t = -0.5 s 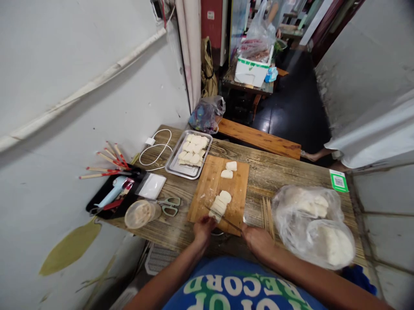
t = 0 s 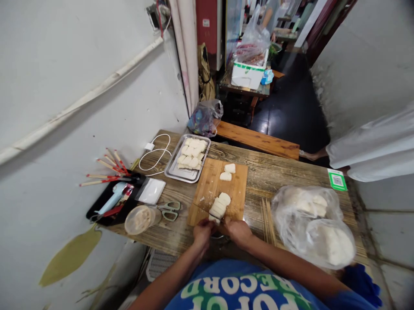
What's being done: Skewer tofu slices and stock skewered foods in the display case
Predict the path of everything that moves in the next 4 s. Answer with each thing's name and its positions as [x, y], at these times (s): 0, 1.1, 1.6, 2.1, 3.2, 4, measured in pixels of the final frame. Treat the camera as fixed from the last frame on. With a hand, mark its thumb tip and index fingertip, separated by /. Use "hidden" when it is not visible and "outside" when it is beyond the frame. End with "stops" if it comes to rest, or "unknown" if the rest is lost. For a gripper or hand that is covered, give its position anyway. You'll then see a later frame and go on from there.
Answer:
cleaver with wooden handle: [208, 213] [257, 182] [261, 182] stops
left hand: [216, 222]/[211, 221] [218, 204]/[215, 190] [217, 207]/[215, 190] unknown
right hand: [229, 227]/[228, 226] [257, 203]/[262, 193] [272, 230]/[268, 230] [283, 243]/[278, 246] [276, 253]/[266, 244] [283, 261]/[269, 247]

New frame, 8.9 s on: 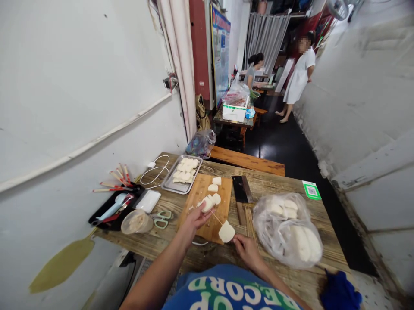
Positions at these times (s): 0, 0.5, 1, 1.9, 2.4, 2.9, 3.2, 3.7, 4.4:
bamboo skewer: hidden [225, 226] [227, 225] [234, 217] [240, 223] [239, 223] [236, 226] [228, 229] [225, 229]
white tofu slice: hidden [228, 230] [229, 228] [235, 219] [241, 225] [240, 224] [237, 228] [230, 230] [228, 232]
white tofu slice: [208, 203] [210, 204] [215, 207] [229, 206] [235, 211] [233, 211] [231, 215] [222, 219] [218, 220]
left hand: [206, 203]/[207, 202] [209, 203]/[208, 200] [215, 205]/[213, 202] [213, 207]/[215, 207] [211, 209]/[208, 198] [204, 199]/[204, 194] [201, 214]/[202, 201] [201, 215]/[200, 200] [206, 205]/[207, 199]

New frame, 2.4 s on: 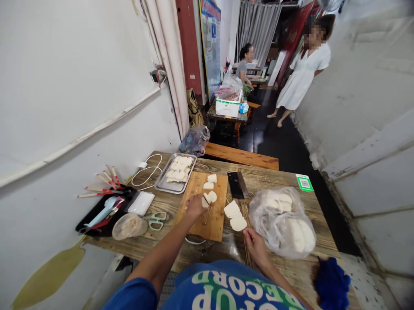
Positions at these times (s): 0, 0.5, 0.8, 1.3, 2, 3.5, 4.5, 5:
bamboo skewer: [237, 221] [236, 221] [233, 224] [226, 228] [222, 229] hidden [223, 217] [221, 210]
white tofu slice: [238, 223] [237, 222] [234, 226] [227, 229] [225, 231] hidden [227, 221] [222, 211]
white tofu slice: [232, 209] [230, 209] [228, 213] [218, 218] [215, 220] hidden [218, 209] [214, 199]
white tofu slice: hidden hidden [197, 207] [194, 208] [200, 206] [209, 203] [212, 199] [208, 189]
left hand: [207, 208]/[204, 197] [199, 199]/[199, 193] [198, 214]/[198, 200] [197, 215]/[196, 200] [202, 205]/[202, 199] [209, 201]/[209, 197] [212, 196]/[213, 193] [217, 205]/[218, 203]
right hand: [245, 231]/[244, 239] [244, 230]/[242, 238] [241, 233]/[239, 240] [235, 236]/[231, 240] [233, 238]/[228, 241] unknown

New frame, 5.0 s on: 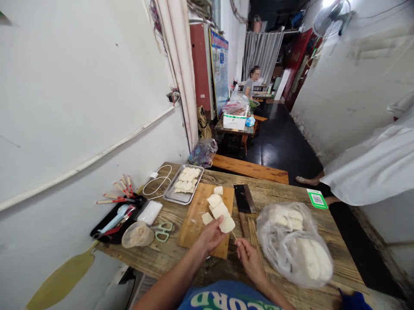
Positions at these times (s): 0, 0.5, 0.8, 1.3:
white tofu slice: [227, 224] [229, 228] [228, 231] [227, 234]
white tofu slice: [220, 211] [221, 209] [219, 213] [220, 219]
left hand: [223, 217]/[223, 215] [228, 222]/[228, 222] [217, 209]/[219, 208] [213, 207]/[218, 208]

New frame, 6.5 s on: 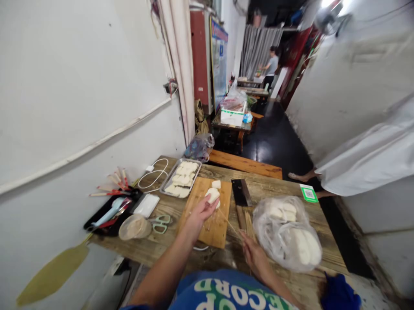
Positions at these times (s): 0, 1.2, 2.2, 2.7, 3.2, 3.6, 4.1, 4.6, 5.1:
bamboo skewer: [232, 227] [232, 222] [234, 221] [231, 215] [228, 210] [235, 222] [228, 224] stops
white tofu slice: [212, 195] [214, 196] [220, 199] [218, 200] [230, 214] [235, 224] [233, 232] stops
left hand: [209, 197]/[209, 194] [213, 197]/[213, 193] [219, 199]/[217, 195] [214, 198]/[216, 194] [229, 212]/[230, 209] [210, 205]/[210, 206] [210, 202]/[211, 202] unknown
right hand: [243, 247]/[235, 237] [245, 242]/[237, 230] [243, 236]/[236, 226] unknown

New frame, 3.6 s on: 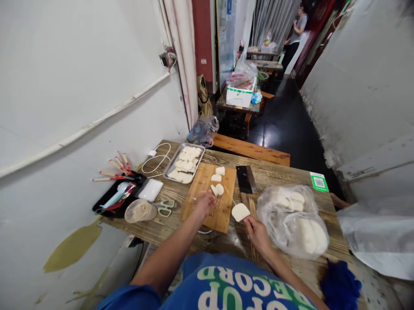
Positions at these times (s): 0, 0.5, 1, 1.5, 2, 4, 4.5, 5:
bamboo skewer: [239, 210] [232, 211] [227, 215] [230, 213] [232, 212] [241, 203] [229, 209] [224, 214]
white tofu slice: [240, 212] [237, 219] [233, 221] [236, 221] [237, 220] [243, 207] [233, 213] [228, 218]
white tofu slice: [214, 190] [214, 190] [214, 190] [214, 191] [216, 190] [238, 195] [225, 202] [218, 207]
white tofu slice: [220, 189] [220, 189] [220, 189] [220, 189] hidden hidden [214, 186] [211, 187]
right hand: [246, 220]/[242, 225] [243, 225]/[239, 230] [239, 229]/[235, 234] [242, 228]/[238, 234] [244, 228]/[241, 236] [249, 213]/[244, 218] [239, 221]/[234, 223] [234, 226]/[230, 230]

